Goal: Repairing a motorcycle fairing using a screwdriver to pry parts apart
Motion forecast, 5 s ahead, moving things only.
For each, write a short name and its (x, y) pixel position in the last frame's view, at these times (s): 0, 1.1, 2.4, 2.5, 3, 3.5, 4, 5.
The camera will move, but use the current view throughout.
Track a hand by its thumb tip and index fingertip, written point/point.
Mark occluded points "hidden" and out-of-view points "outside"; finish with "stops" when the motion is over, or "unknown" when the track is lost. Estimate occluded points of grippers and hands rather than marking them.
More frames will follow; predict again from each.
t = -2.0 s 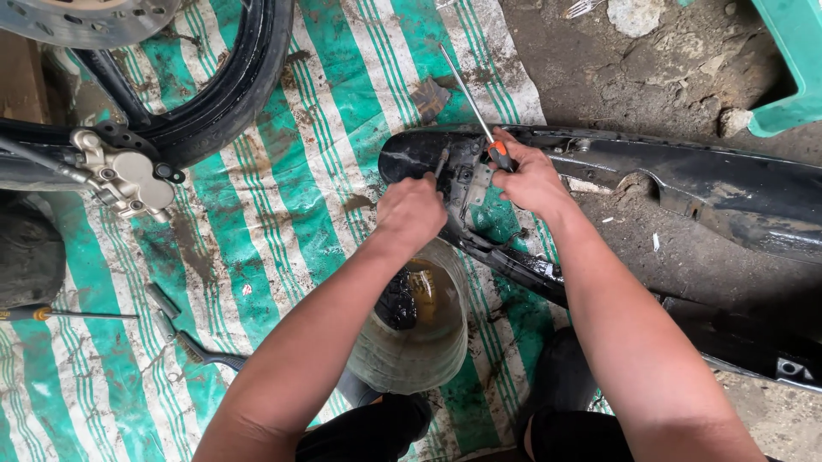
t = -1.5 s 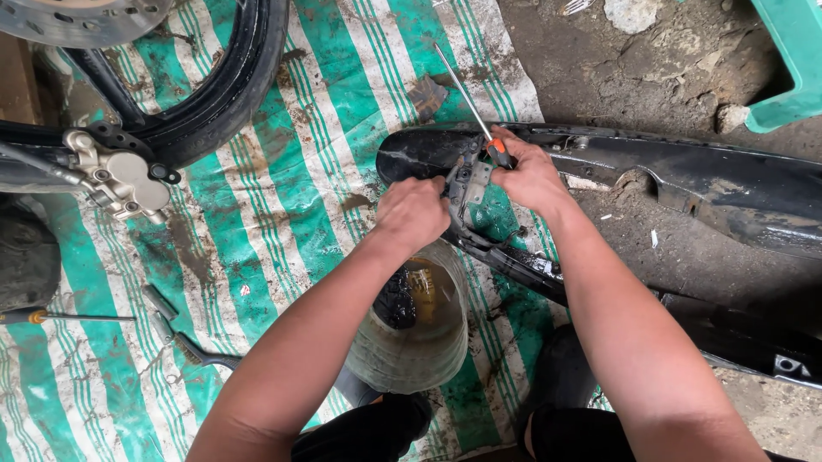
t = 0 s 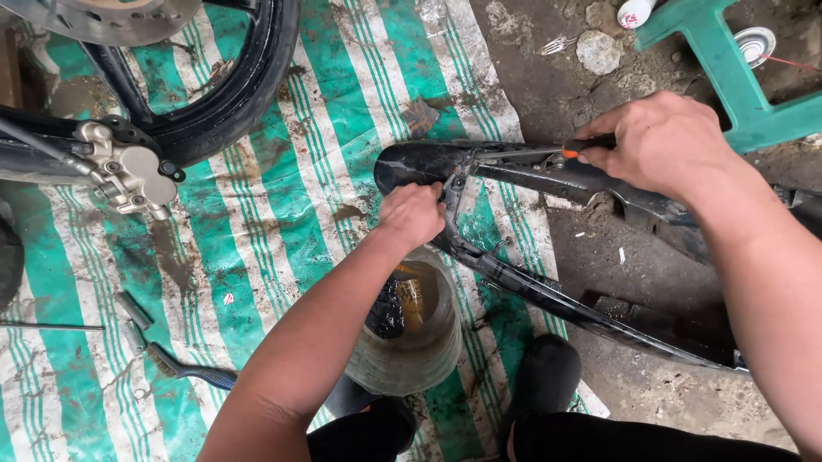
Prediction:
orange and black screwdriver: (563, 153) (553, 144) (545, 129) (544, 127) (543, 123) (555, 128) (551, 133) (539, 126)
left hand: (441, 205)/(437, 197) (442, 206)/(440, 190) (443, 205)/(440, 187) (443, 205)/(440, 187) (444, 206)/(440, 186) (443, 206)/(439, 185) (442, 209)/(427, 221) (442, 208)/(440, 189)
right hand: (582, 151)/(584, 137) (577, 139)/(578, 132) (584, 135)/(595, 86) (587, 137)/(586, 89) (589, 124)/(583, 81) (613, 127)/(597, 91) (594, 131)/(591, 100) (577, 129)/(576, 62)

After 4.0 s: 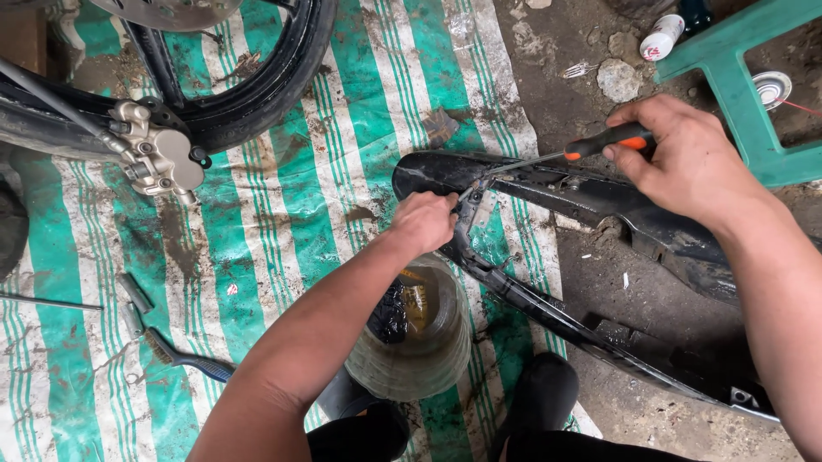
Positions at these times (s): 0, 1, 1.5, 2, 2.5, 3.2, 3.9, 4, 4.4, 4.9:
black motorcycle fairing: (640, 217) (638, 216) (638, 215) (627, 210) (617, 210) (609, 206) (619, 206) (618, 205) (621, 209) (614, 205)
orange and black screwdriver: (572, 153) (563, 146) (574, 157) (569, 169) (567, 174) (574, 187) (595, 185) (596, 185) (596, 185) (585, 179)
dark-handled socket driver: (459, 200) (458, 204) (456, 200) (452, 206) (447, 205) (460, 194) (475, 197) stops
left hand: (454, 218)/(438, 228) (455, 217)/(453, 198) (457, 214)/(453, 194) (448, 220)/(448, 201) (436, 222)/(439, 204) (444, 216)/(442, 226) (463, 229)/(468, 213) (460, 226)/(465, 216) (463, 238)/(459, 197) (473, 255)/(457, 196)
right hand: (614, 155)/(614, 125) (600, 151)/(605, 87) (617, 177)/(620, 136) (609, 173)/(616, 149) (606, 178)/(610, 156) (607, 190)/(623, 174) (636, 191)/(652, 183) (637, 190)/(655, 186) (636, 188)/(639, 176) (622, 179)/(626, 165)

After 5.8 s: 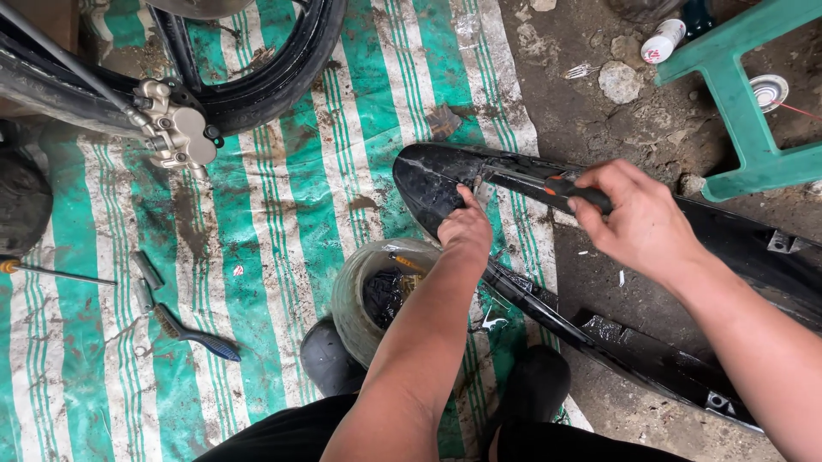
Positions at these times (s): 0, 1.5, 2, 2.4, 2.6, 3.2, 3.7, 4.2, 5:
black motorcycle fairing: (687, 221) (635, 217) (633, 220) (639, 218) (638, 222) (639, 226) (635, 220) stops
orange and black screwdriver: (548, 187) (560, 146) (556, 148) (559, 146) (560, 148) (559, 149) (546, 147) (548, 139) (553, 136)
dark-handled socket driver: (475, 190) (475, 190) (473, 185) (471, 175) (466, 178) (459, 185) stops
left hand: (475, 246)/(457, 189) (478, 239)/(454, 187) (463, 258)/(461, 187) (446, 199)/(462, 168) stops
right hand: (577, 204)/(582, 184) (606, 154)/(597, 126) (576, 160)/(590, 124) (586, 147)/(592, 126) (586, 147)/(591, 127) (596, 161)/(586, 137) (569, 138)/(583, 124) (575, 133)/(597, 113) (601, 143)/(590, 103)

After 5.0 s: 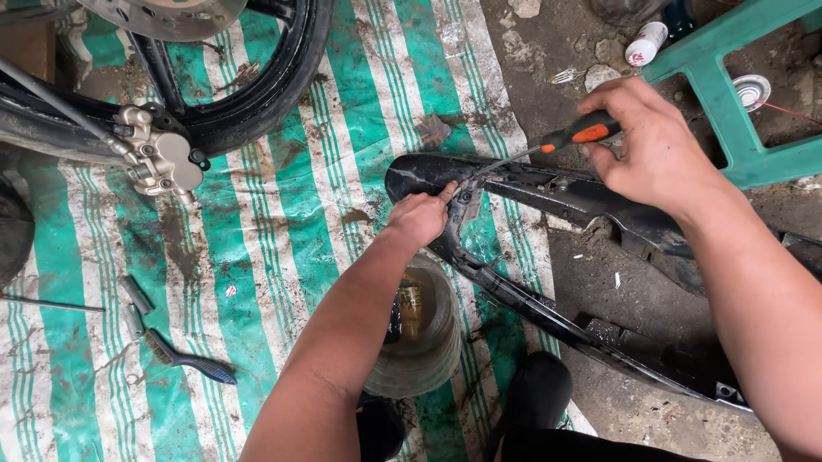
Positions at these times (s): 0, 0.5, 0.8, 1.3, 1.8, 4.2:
black motorcycle fairing: (632, 217) (634, 214) (647, 226) stops
orange and black screwdriver: (547, 145) (561, 145) (620, 193) (519, 244) (553, 261) outside
dark-handled socket driver: (453, 193) (451, 193) (422, 194) (456, 220) (459, 219) (474, 167)
small grey metal bracket: (471, 204) (471, 204) (471, 204) (477, 208) (503, 211) hidden
left hand: (440, 211)/(452, 181) (443, 210)/(451, 180) (415, 207)/(421, 192) (451, 238)/(455, 223) (448, 234)/(447, 223) (469, 173)/(457, 174)
right hand: (595, 150)/(583, 111) (596, 148)/(594, 116) (626, 126)/(602, 121) (482, 201)/(491, 217) (514, 220)/(515, 227) outside

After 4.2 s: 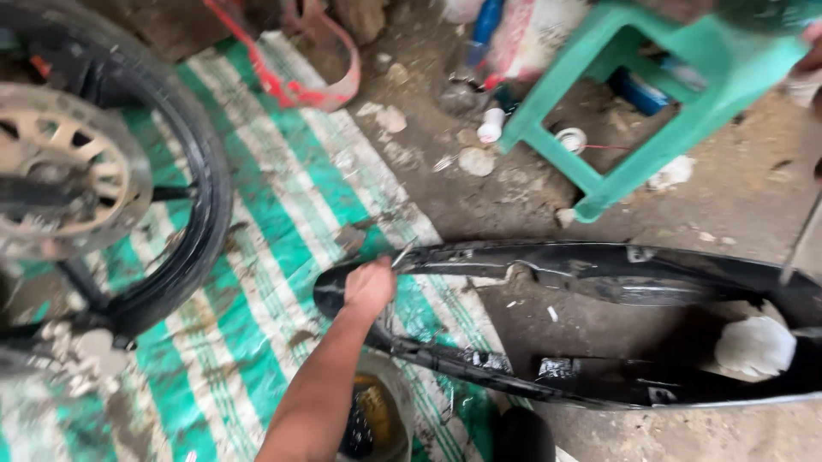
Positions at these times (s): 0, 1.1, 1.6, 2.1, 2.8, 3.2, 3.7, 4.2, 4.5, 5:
orange and black screwdriver: (807, 231) (494, 274) outside outside (590, 248) (597, 291) (607, 342) (412, 306) (322, 320) (292, 340)
dark-handled socket driver: (394, 262) (448, 254) (484, 287) (447, 310) (465, 329) (440, 326) (239, 377) (247, 412) (253, 415) (256, 424)
left hand: (391, 268)/(383, 272) (479, 278)/(471, 268) (502, 264)/(519, 273) (464, 273)/(478, 272) (453, 277)/(486, 241) (441, 288)/(464, 267) (267, 360)/(264, 359) (244, 428)/(247, 427) (252, 432)/(249, 435) (334, 294)/(316, 285)
right hand: (730, 114)/(713, 103) (484, 284)/(472, 267) (809, 29)/(787, 51) outside (573, 222)/(569, 219) unknown

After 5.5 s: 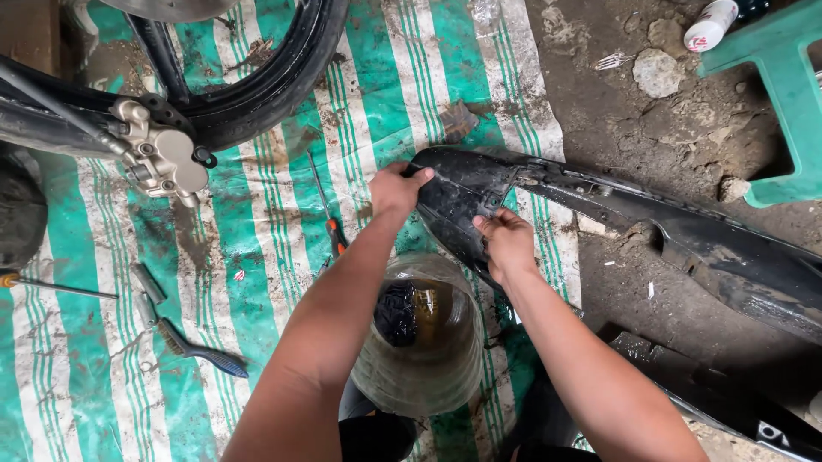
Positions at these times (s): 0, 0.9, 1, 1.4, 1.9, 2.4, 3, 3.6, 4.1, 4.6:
left hand: (432, 171)/(409, 166) (437, 159)/(415, 181) (433, 163)/(412, 182) (473, 196)/(411, 170) (473, 188)/(414, 178) (483, 224)/(430, 157) (473, 213)/(431, 153) (471, 210)/(430, 155) (470, 218)/(425, 151) (465, 224)/(433, 162)
right hand: (479, 216)/(485, 214) (496, 206)/(502, 210) (490, 209)/(496, 211) (473, 228)/(483, 218) (474, 225)/(478, 221) (488, 220)/(487, 216) (484, 236)/(483, 215) (497, 223)/(496, 213) (489, 224)/(488, 215) (490, 230)/(493, 225)

